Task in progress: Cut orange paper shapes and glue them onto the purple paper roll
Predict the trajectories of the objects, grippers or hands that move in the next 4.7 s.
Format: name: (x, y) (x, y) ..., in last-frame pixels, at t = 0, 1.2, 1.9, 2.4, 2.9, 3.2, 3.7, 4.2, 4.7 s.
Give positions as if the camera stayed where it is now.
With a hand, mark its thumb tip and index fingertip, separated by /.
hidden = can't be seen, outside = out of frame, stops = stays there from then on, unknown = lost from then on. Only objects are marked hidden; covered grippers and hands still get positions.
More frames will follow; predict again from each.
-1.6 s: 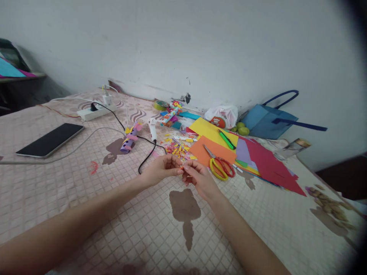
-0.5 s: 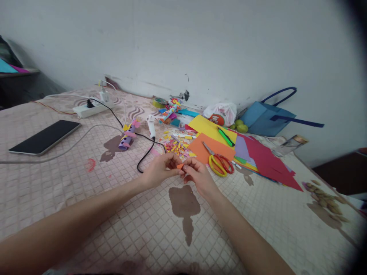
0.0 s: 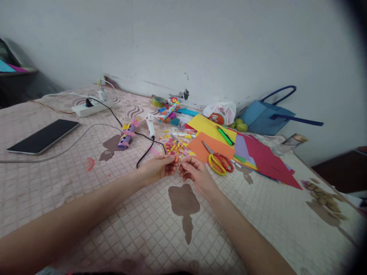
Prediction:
small orange paper piece: (177, 160) (179, 164) (180, 168) (180, 170) (174, 177) (172, 182) (169, 181) (170, 181) (168, 184)
left hand: (177, 158)/(178, 162) (180, 163)/(178, 164) (183, 168)/(180, 167) (181, 168)/(179, 169) (180, 173)/(175, 178) (176, 179)/(171, 184) (172, 176)/(167, 182) stops
right hand: (182, 164)/(183, 166) (182, 166)/(182, 166) (181, 168)/(182, 170) (182, 170)/(184, 171) (176, 178)/(178, 183) (171, 187)/(175, 191) (174, 181)/(175, 178) (174, 182)/(176, 178) (175, 185)/(168, 185)

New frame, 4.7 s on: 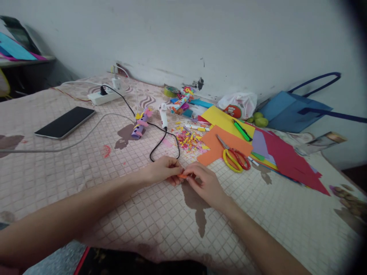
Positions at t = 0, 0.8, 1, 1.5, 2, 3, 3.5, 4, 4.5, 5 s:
left hand: (188, 171)/(183, 176) (188, 168)/(184, 173) (188, 169)/(184, 173) (188, 170)/(184, 173) (187, 174)/(185, 175) (169, 188)/(179, 188) stops
right hand: (190, 178)/(183, 178) (189, 174)/(189, 169) (188, 175)/(189, 170) (188, 175)/(187, 174) (189, 175)/(186, 177) (184, 180)/(181, 184) (183, 179)/(181, 182) stops

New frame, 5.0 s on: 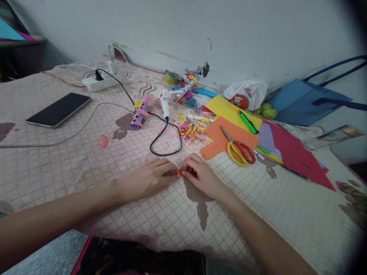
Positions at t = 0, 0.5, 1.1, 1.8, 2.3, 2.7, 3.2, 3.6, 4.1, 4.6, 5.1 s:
left hand: (171, 183)/(181, 181) (171, 183)/(182, 180) (171, 183)/(182, 181) (171, 185)/(181, 182) (171, 182)/(183, 180) (171, 184)/(182, 182) (170, 183)/(182, 182) (176, 172)/(181, 174) (178, 172)/(180, 175) (180, 174)/(180, 176) (181, 175)/(181, 176)

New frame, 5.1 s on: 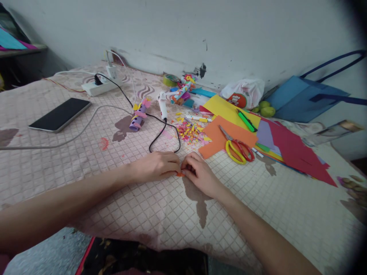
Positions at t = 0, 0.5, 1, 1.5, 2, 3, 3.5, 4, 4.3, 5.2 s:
right hand: (184, 170)/(183, 172) (185, 171)/(183, 172) (184, 171)/(183, 172) (185, 172)/(183, 172) (186, 172)/(183, 172) (184, 172)/(183, 172) (183, 174)/(183, 173) (190, 175)/(185, 175) (190, 179)/(181, 178) (189, 183)/(178, 181)

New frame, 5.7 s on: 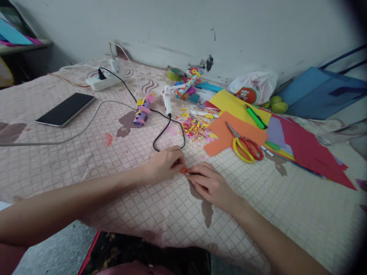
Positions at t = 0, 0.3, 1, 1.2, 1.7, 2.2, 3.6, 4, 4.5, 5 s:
small orange paper piece: (183, 170) (184, 171) (187, 172) (185, 172) (184, 171) (187, 163) (187, 163) (185, 162) stops
left hand: (183, 166)/(182, 168) (181, 166)/(182, 165) (187, 170)/(184, 167) (184, 168)/(183, 167) (181, 161)/(183, 163) (188, 167)/(185, 172) (190, 160)/(182, 165) (189, 157)/(186, 157) stops
right hand: (195, 182)/(183, 180) (195, 182)/(184, 181) (199, 170)/(191, 169) (196, 171)/(190, 171) (191, 173)/(187, 169) (190, 165)/(190, 162) (186, 166)/(190, 168) (194, 164)/(185, 164) (190, 166)/(183, 161) (191, 162)/(185, 162)

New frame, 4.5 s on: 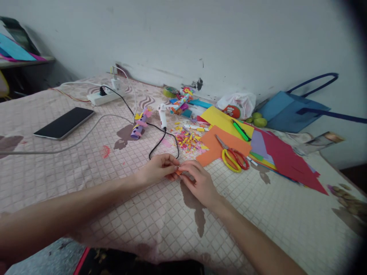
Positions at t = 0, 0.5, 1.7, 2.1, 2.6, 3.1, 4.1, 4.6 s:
right hand: (184, 176)/(177, 172) (185, 172)/(179, 173) (184, 170)/(184, 167) (183, 169)/(182, 170) (182, 170)/(183, 172) (182, 169)/(183, 174) (183, 168)/(181, 176) (182, 170)/(182, 175)

